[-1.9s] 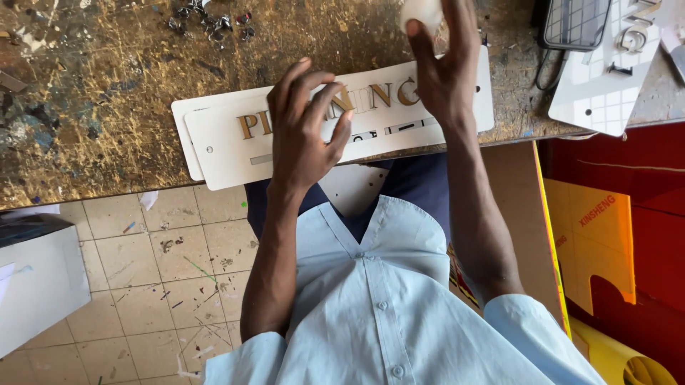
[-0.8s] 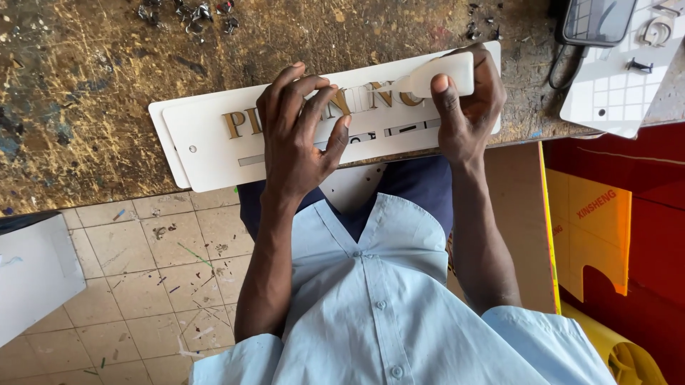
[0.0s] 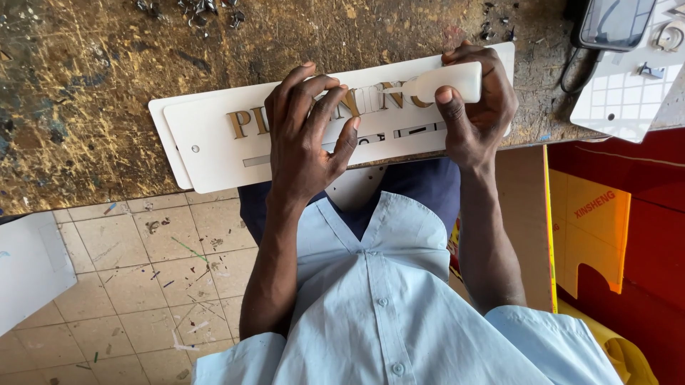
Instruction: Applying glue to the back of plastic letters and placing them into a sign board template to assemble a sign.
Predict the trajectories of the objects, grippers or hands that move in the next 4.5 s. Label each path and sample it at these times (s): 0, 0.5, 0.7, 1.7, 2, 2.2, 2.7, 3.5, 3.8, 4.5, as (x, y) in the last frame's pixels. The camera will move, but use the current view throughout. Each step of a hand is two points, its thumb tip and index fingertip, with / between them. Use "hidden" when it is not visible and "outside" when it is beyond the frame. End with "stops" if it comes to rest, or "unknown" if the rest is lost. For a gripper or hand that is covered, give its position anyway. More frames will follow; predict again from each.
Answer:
white glue bottle: (447, 83) (448, 83) (449, 84) (451, 88) (452, 91) (458, 87) (483, 74) outside (419, 0) (419, 0)
gold letter I: (351, 102) (351, 102) (351, 102) (351, 102) (351, 102) (351, 102) (351, 102) (351, 102) (351, 102) (371, 111)
left hand: (353, 117)/(346, 92) (353, 116)/(346, 92) (353, 115)/(345, 92) (354, 117)/(349, 92) (355, 117)/(348, 92) (356, 118)/(349, 93) (359, 121)/(354, 96) (362, 119)/(354, 93) (363, 119)/(356, 93) (373, 128)/(369, 98)
right hand: (445, 91)/(448, 67) (444, 92)/(448, 64) (446, 93)/(448, 66) (448, 93)/(449, 72) (449, 95)/(447, 71) (456, 91)/(452, 69) (469, 83)/(507, 66) (426, 12)/outside (444, 3)/outside (379, 123)/(377, 96)

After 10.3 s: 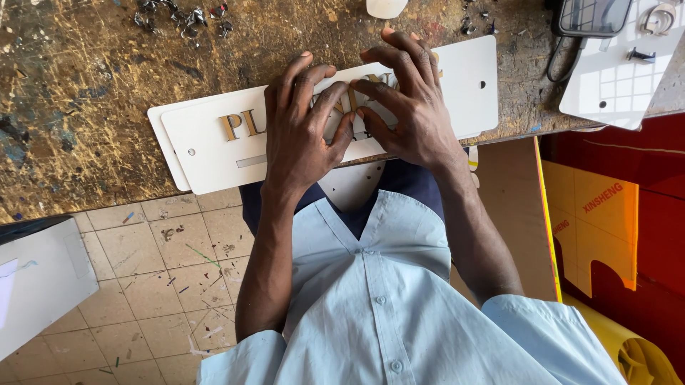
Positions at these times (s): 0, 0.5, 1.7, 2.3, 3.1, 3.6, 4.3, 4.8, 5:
left hand: (349, 109)/(345, 83) (342, 113)/(346, 101) (340, 113)/(347, 98) (348, 111)/(344, 86) (347, 110)/(344, 86) (347, 110)/(344, 86) (347, 112)/(345, 86) (350, 113)/(347, 81) (348, 116)/(348, 86)
right hand: (361, 105)/(353, 86) (359, 105)/(354, 88) (375, 95)/(363, 81) (367, 99)/(362, 80) stops

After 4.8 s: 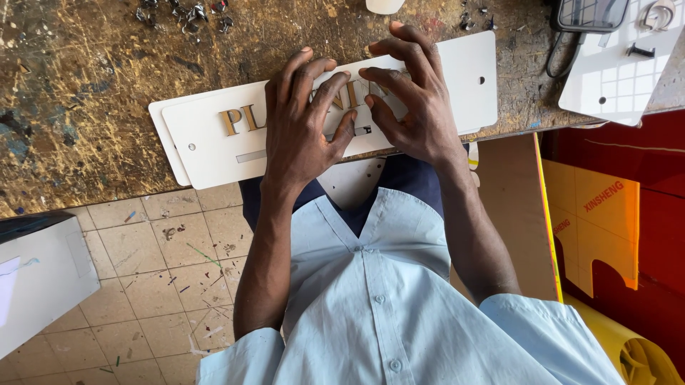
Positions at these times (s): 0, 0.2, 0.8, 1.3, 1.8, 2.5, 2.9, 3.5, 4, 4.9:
left hand: (349, 108)/(346, 75) (347, 111)/(347, 80) (342, 108)/(346, 103) (340, 107)/(342, 107) (340, 109)/(346, 101) (346, 107)/(346, 80) stops

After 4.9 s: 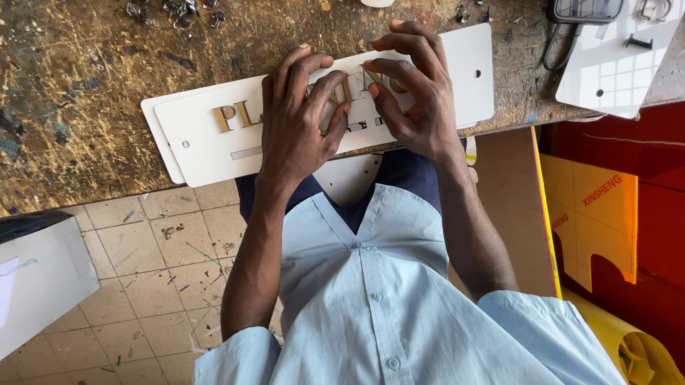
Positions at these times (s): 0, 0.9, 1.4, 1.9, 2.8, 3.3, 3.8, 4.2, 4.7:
white glue bottle: (377, 2) (377, 2) (377, 2) (377, 2) (377, 2) outside outside (461, 43) (479, 38)
gold letter N: (372, 78) (372, 78) (372, 78) (372, 78) (372, 78) (372, 78) (372, 78) (372, 78) (353, 73)
left hand: (341, 102)/(340, 76) (341, 103)/(342, 77) (341, 102)/(341, 78) (340, 103)/(341, 77) (344, 106)/(340, 66) (316, 101)/(322, 77) (369, 111)/(360, 64) (367, 103)/(364, 62) (353, 96)/(339, 67)
right hand: (373, 82)/(367, 69) (372, 82)/(368, 70) (372, 83)/(368, 70) (370, 84)/(367, 71) (370, 84)/(367, 70) (386, 83)/(379, 66) outside (443, 49)/outside (456, 53)/(494, 26)

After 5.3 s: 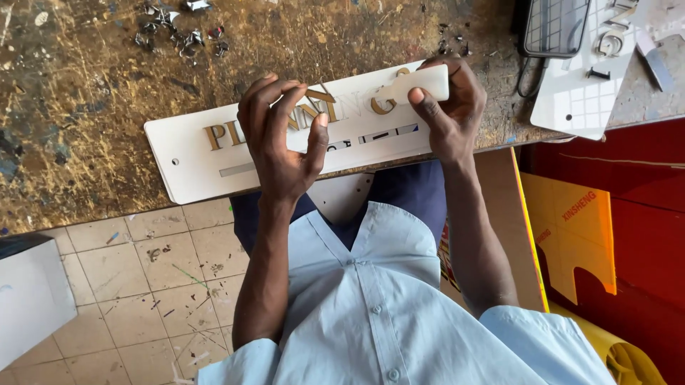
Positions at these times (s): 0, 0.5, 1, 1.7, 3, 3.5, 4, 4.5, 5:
white glue bottle: (421, 84) (413, 87) (411, 88) (413, 89) (429, 91) (427, 85) (425, 86) (407, 90) (411, 94)
right hand: (414, 91)/(421, 76) (408, 93)/(415, 79) (404, 96)/(414, 81) (407, 96)/(415, 82) (425, 92)/(430, 85) (423, 86)/(431, 78) (422, 88)/(431, 80) (400, 100)/(412, 78) (403, 100)/(413, 86)

